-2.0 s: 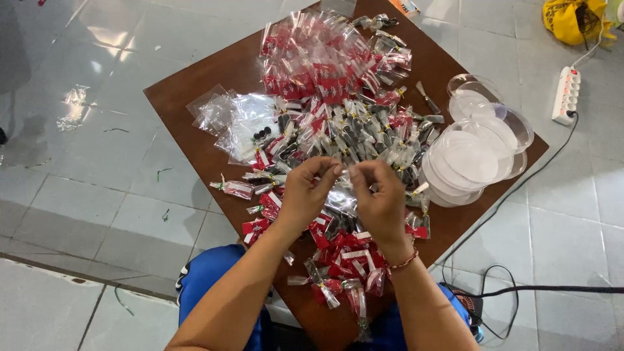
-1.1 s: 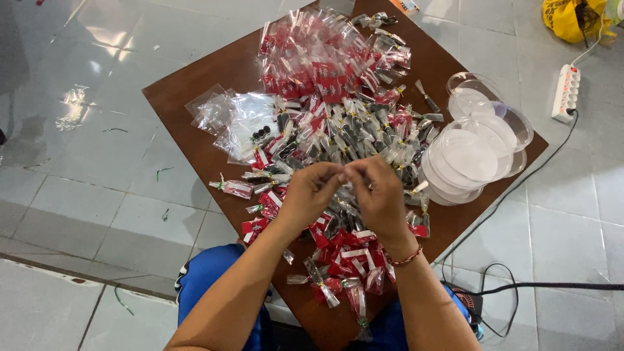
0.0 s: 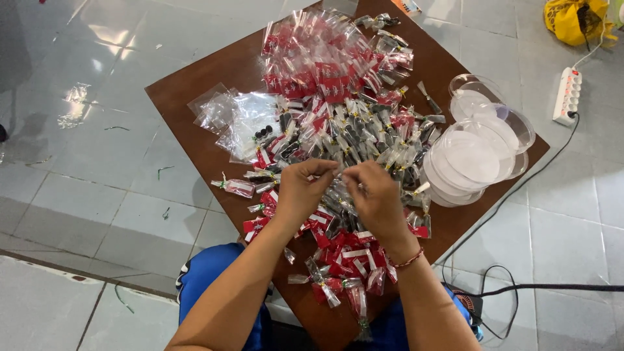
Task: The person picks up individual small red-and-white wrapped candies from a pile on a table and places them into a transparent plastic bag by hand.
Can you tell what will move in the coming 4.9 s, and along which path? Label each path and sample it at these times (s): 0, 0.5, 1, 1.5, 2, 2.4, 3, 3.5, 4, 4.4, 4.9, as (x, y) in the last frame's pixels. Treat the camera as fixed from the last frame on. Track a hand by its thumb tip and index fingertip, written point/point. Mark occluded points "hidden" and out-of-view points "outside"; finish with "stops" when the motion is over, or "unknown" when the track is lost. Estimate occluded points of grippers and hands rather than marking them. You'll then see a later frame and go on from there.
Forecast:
small clear plastic bag: (338, 190) (344, 192) (342, 191) (344, 200) (354, 210) (352, 211) (342, 211) (353, 202) (345, 199) (341, 200) (344, 205)
left hand: (334, 172)/(339, 164) (341, 178)/(347, 167) (338, 169)/(343, 163) (337, 183)/(343, 178) (348, 202)/(353, 193) (349, 201)/(355, 197) (339, 201)/(347, 196) (345, 185)/(349, 177) (339, 178)/(342, 173) (334, 180)/(337, 175) (330, 197)/(340, 191)
right hand: (342, 177)/(343, 177) (354, 170)/(352, 171) (349, 172)/(352, 164) (353, 181)/(350, 180) (367, 199)/(362, 193) (360, 201)/(354, 192) (346, 195)/(342, 191) (363, 183)/(361, 183) (354, 189)/(353, 187) (351, 184)/(348, 187) (354, 198)/(352, 193)

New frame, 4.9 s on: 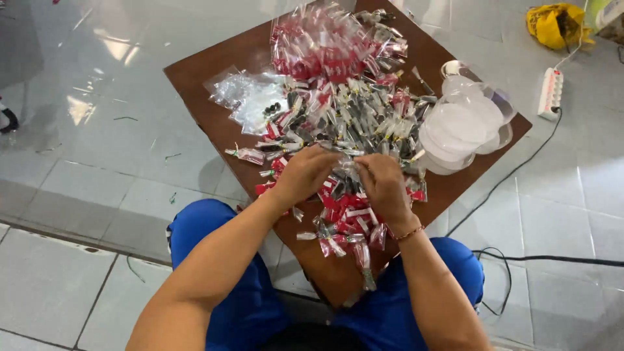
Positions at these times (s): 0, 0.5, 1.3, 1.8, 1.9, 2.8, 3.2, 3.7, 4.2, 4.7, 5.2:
small clear plastic bag: (346, 172) (342, 159) (350, 169) (335, 165) (333, 167) (344, 167) (345, 169) (342, 172) (337, 172) (344, 172) (344, 172)
left hand: (334, 165)/(343, 158) (343, 146)/(349, 140) (348, 157)/(348, 153) (328, 153)/(334, 150) (325, 152)/(330, 151) (341, 152)/(345, 150) (335, 153)/(340, 145) (335, 158)/(342, 154) stops
right hand: (355, 166)/(353, 162) (347, 148)/(348, 142) (358, 149)/(355, 151) (340, 147)/(340, 147) (339, 151)/(338, 149) (350, 150)/(349, 151) (353, 151)/(351, 151) (345, 157)/(344, 158) (337, 162)/(338, 163) (348, 156)/(349, 157) (348, 155)/(348, 156)

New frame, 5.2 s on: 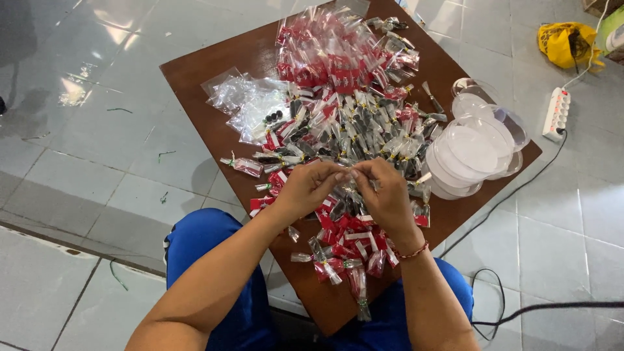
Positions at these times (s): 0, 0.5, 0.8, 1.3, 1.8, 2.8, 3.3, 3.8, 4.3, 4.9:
small clear plastic bag: (347, 189) (347, 187) (348, 187) (349, 186) (347, 179) (323, 162) (335, 174) (349, 198) stops
left hand: (341, 175)/(349, 173) (338, 171)/(347, 169) (337, 171)/(345, 168) (342, 173)/(349, 164) (337, 174)/(344, 168) (317, 148)/(322, 142) (330, 165)/(333, 155) (349, 189)/(354, 186) (351, 189)/(358, 182) (351, 189)/(359, 182)
right hand: (353, 171)/(352, 171) (357, 170)/(354, 168) (356, 170)/(354, 170) (355, 171)/(351, 172) (352, 180)/(360, 161) (314, 228)/(322, 203) (369, 176)/(370, 169) (351, 185)/(352, 182) (353, 179)/(352, 181) (353, 180)/(351, 180)

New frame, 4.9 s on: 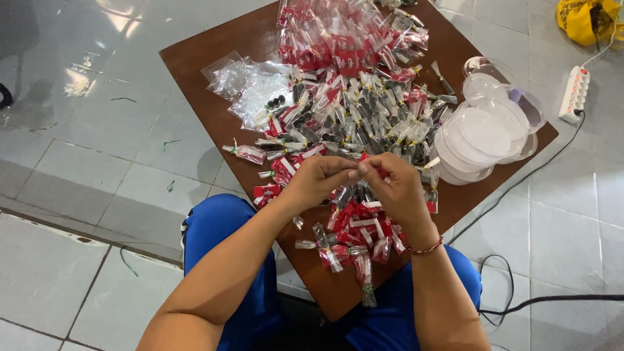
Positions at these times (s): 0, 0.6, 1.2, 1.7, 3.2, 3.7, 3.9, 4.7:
red-and-white wrapped candy: (370, 161) (389, 151) (381, 157) (374, 157) (373, 167) (371, 171) (369, 172) (395, 154)
left hand: (356, 174)/(364, 167) (351, 163)/(358, 157) (352, 167)/(357, 159) (355, 170)/(360, 162) (351, 175)/(356, 169) (354, 179)/(357, 173) (355, 182)/(359, 175) (349, 167)/(353, 160)
right hand: (358, 165)/(356, 165) (393, 152)/(386, 144) (379, 160)/(378, 151) (381, 161)/(379, 153) (380, 166)/(369, 160) (377, 169)/(368, 164) (372, 172)/(365, 163) (391, 154)/(393, 146)

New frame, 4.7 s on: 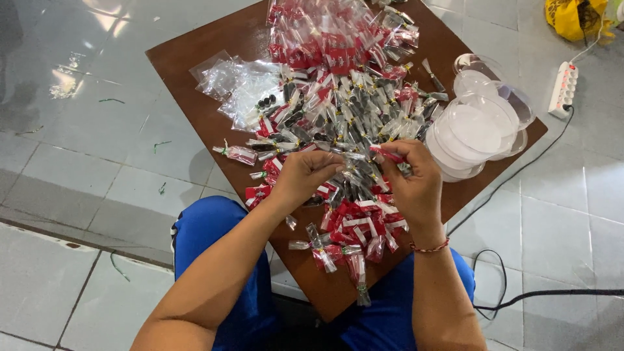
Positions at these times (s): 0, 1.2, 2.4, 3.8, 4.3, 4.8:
small clear plastic bag: (351, 175) (353, 180) (354, 173) (352, 175) (319, 129) (337, 147)
red-and-white wrapped candy: (386, 153) (359, 161) (358, 172) (352, 174) (320, 135) (335, 148)
left hand: (341, 167)/(345, 160) (344, 177)/(349, 168) (353, 175)/(355, 160) (347, 175)/(348, 163) (314, 137)/(313, 130) (330, 149)/(329, 142)
right hand: (382, 153)/(384, 146) (364, 166)/(363, 158) (353, 177)/(354, 175) (358, 173)/(350, 172) (339, 178)/(342, 171) (323, 190)/(324, 188)

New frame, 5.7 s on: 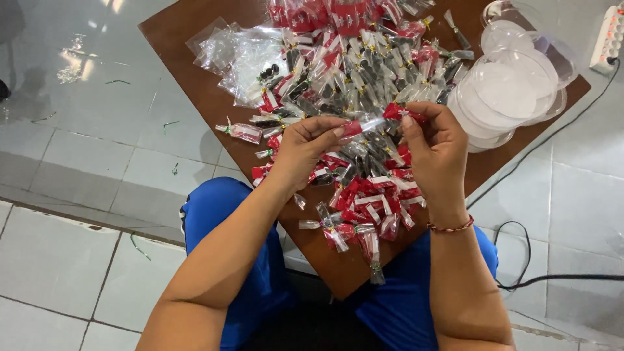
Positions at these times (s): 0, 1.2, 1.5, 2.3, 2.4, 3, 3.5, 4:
small clear plastic bag: (362, 128) (369, 141) (372, 145) (374, 151) (373, 152) (367, 158) (364, 159) (325, 106)
red-and-white wrapped candy: (351, 129) (359, 142) (359, 148) (366, 156) (366, 156) (364, 162) (363, 165) (329, 118)
red-and-white wrapped candy: (399, 112) (378, 128) (382, 133) (372, 145) (371, 145) (361, 151) (357, 152) (324, 105)
left hand: (344, 130)/(346, 119) (354, 143)/(356, 131) (352, 147)/(356, 135) (362, 156)/(365, 145) (362, 157)/(365, 146) (363, 164)/(367, 155) (367, 164)/(373, 148) (321, 112)/(321, 102)
right hand: (408, 118)/(408, 106) (389, 132)/(397, 127) (396, 135)/(397, 128) (382, 149)/(385, 121) (382, 150)/(382, 134) (373, 157)/(368, 149) (365, 160)/(366, 154) (365, 172)/(364, 169)

